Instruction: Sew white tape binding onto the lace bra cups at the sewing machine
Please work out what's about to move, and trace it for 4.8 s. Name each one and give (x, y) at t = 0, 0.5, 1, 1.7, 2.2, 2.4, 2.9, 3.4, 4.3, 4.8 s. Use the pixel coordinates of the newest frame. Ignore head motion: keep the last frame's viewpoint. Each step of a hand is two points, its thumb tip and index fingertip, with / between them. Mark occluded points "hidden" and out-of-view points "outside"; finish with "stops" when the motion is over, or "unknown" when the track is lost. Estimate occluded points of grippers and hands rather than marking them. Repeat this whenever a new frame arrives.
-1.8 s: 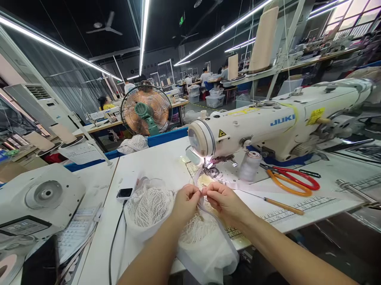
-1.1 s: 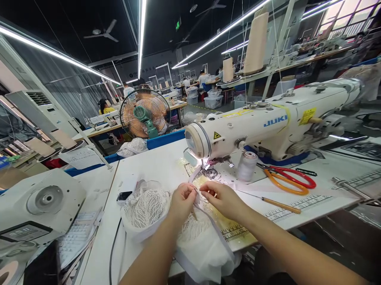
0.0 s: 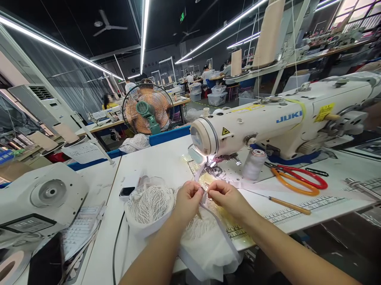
white binding tape: (199, 173) (199, 173) (199, 174) (200, 170) (200, 176) (203, 180) (203, 179) (202, 180) (209, 177) (209, 176)
right hand: (208, 192)/(210, 195) (210, 188)/(210, 190) (206, 190)/(208, 195) (208, 189)/(198, 179) (203, 188)/(208, 195) (204, 190)/(209, 195) (206, 187)/(209, 192) (205, 191)/(209, 196) (206, 187)/(208, 189) (206, 188)/(205, 188)

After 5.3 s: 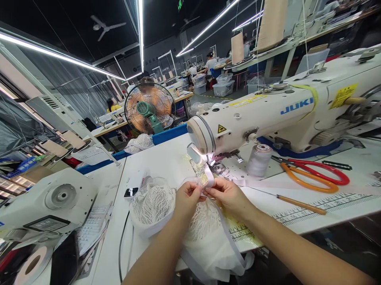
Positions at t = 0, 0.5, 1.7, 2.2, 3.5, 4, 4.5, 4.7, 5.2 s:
left hand: (203, 187)/(200, 190) (200, 191)/(197, 186) (201, 192)/(199, 188) (203, 191)/(200, 188) (205, 192)/(199, 188) (207, 194)/(203, 190) (205, 193)/(204, 196) stops
right hand: (205, 188)/(204, 188) (208, 189)/(210, 182) (207, 192)/(206, 196) (209, 192)/(211, 198) (210, 190)/(212, 198) (210, 191)/(208, 195) (209, 189)/(211, 197) (208, 187)/(212, 196) (209, 190)/(208, 194)

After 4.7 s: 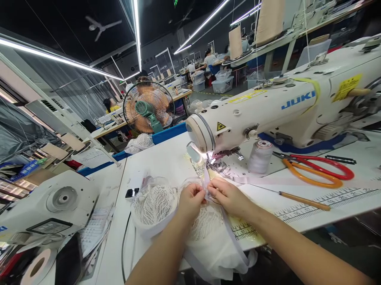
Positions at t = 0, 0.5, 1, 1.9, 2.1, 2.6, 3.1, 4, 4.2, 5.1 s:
white binding tape: (207, 176) (209, 175) (209, 174) (211, 186) (211, 187) (210, 189) (213, 172) stops
right hand: (209, 186)/(213, 195) (209, 189)/(209, 193) (210, 186)/(213, 192) (213, 183)/(210, 182) (213, 183)/(210, 183) (213, 190)/(211, 193) (217, 191)/(215, 193) (211, 190)/(204, 191) (211, 191)/(212, 198) (213, 192)/(215, 198)

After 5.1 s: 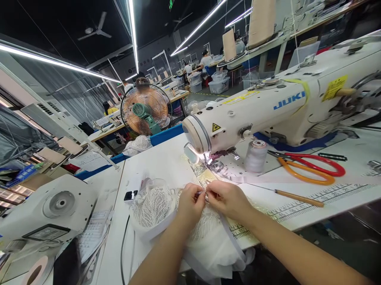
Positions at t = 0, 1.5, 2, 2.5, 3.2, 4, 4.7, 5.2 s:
white lace bra: (192, 226) (194, 211) (193, 213) (194, 213) (193, 213) stops
left hand: (202, 194)/(204, 197) (209, 174)/(207, 175) (208, 175)/(208, 176) (207, 177)/(208, 178) (206, 176)/(206, 180) (205, 179)/(206, 182) (209, 180)/(209, 182) (206, 178)/(205, 182)
right hand: (210, 193)/(212, 198) (224, 186)/(212, 180) (224, 186)/(212, 181) (225, 187)/(212, 181) (229, 186)/(214, 182) (231, 186)/(214, 182) (223, 184)/(208, 179) (220, 193)/(205, 184)

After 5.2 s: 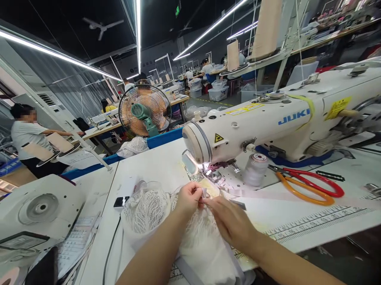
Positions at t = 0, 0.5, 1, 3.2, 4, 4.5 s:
white binding tape: (207, 190) (209, 183) (209, 188) (217, 193) stops
red and orange scissors: (302, 180) (302, 180) (302, 180) (307, 226) (245, 216) (242, 215)
left hand: (204, 189)/(203, 193) (207, 189)/(206, 193) (206, 192)/(207, 195) (210, 199)/(206, 196) (212, 200)/(206, 198) (213, 200)/(207, 198)
right hand: (219, 208)/(204, 197) (210, 190)/(209, 193) (214, 192)/(215, 197) (285, 241)/(286, 222) (241, 227)/(254, 222) (238, 224)/(248, 219)

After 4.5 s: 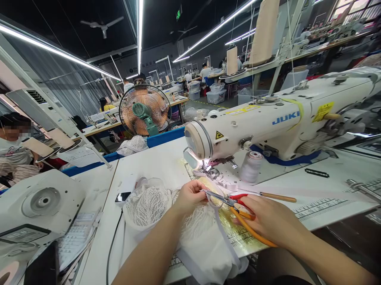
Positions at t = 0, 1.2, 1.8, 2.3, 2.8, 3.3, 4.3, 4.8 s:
red and orange scissors: (238, 207) (233, 192) (226, 192) (228, 192) (251, 227) (249, 226) (247, 227) (245, 226)
left hand: (213, 193)/(206, 191) (211, 190)/(208, 196) (212, 192)/(212, 200) (212, 195)/(210, 197) stops
right hand: (234, 216)/(244, 212) (221, 195)/(226, 191) (217, 193)/(224, 191) (217, 192)/(224, 191) (240, 214)/(251, 247) (236, 213)/(251, 245) (236, 217)/(252, 247) (233, 212)/(245, 242)

